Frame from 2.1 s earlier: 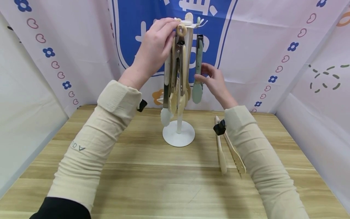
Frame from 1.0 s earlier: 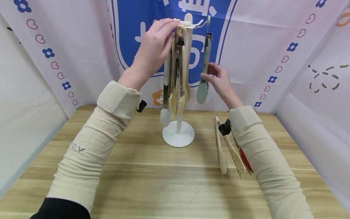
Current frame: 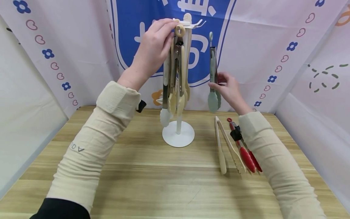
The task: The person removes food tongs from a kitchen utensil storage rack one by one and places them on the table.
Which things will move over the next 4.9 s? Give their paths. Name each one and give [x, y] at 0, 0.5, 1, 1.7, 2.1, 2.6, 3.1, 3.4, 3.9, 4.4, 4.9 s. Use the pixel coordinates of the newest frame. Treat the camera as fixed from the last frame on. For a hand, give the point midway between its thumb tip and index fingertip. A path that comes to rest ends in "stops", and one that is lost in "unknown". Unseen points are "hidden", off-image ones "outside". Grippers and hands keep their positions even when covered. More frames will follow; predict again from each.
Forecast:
mint green silicone-tipped tongs: [213, 74] [219, 80] [225, 86] [233, 94] [239, 98] [244, 102] [251, 108] [254, 114] [257, 121] [259, 128] [259, 134]
right hand: [207, 80] [213, 85] [219, 89] [227, 95] [232, 99] [238, 102] [244, 109] [247, 114] [248, 121] [249, 129] [252, 134]

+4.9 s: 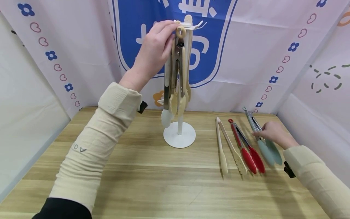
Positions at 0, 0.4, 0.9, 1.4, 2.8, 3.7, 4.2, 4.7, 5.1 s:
mint green silicone-tipped tongs: [260, 135] [261, 140] [260, 143] [260, 145] stops
right hand: [254, 135] [253, 138] [253, 141] [252, 143] [246, 129] [232, 94] [227, 75] [222, 51] [217, 34]

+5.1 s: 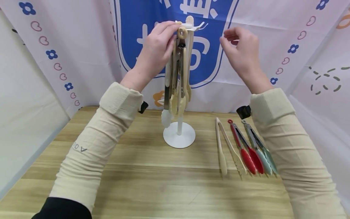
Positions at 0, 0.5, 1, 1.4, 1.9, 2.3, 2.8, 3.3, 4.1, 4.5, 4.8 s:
left hand: [174, 31] [174, 31] [174, 32] [175, 32] [167, 33] [164, 55] [169, 77] [172, 86] [175, 85] stops
right hand: [218, 35] [203, 18] [191, 23] [190, 27] stops

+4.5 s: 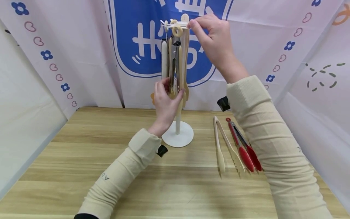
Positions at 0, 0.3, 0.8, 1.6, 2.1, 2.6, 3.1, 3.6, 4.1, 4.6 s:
cream and steel scalloped tongs: [177, 73] [177, 73] [177, 70] [166, 76] [160, 83] [153, 91] [150, 99] [145, 108] [142, 115] [141, 123]
left hand: [172, 84] [172, 84] [173, 83] [163, 88] [158, 95] [152, 102] [147, 107] [142, 113] [139, 117] [138, 123]

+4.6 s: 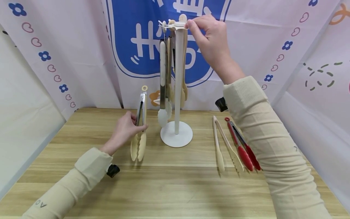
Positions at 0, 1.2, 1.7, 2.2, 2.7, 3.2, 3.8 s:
cream and steel scalloped tongs: [140, 123] [139, 133] [139, 137] [139, 139] [139, 140] stops
left hand: [137, 123] [137, 132] [137, 135] [137, 140] stops

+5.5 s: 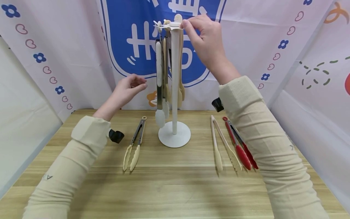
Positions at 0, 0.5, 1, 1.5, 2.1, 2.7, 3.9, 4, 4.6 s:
left hand: [142, 84] [147, 75] [151, 69] [155, 67] [158, 73] [158, 77] [159, 90] stops

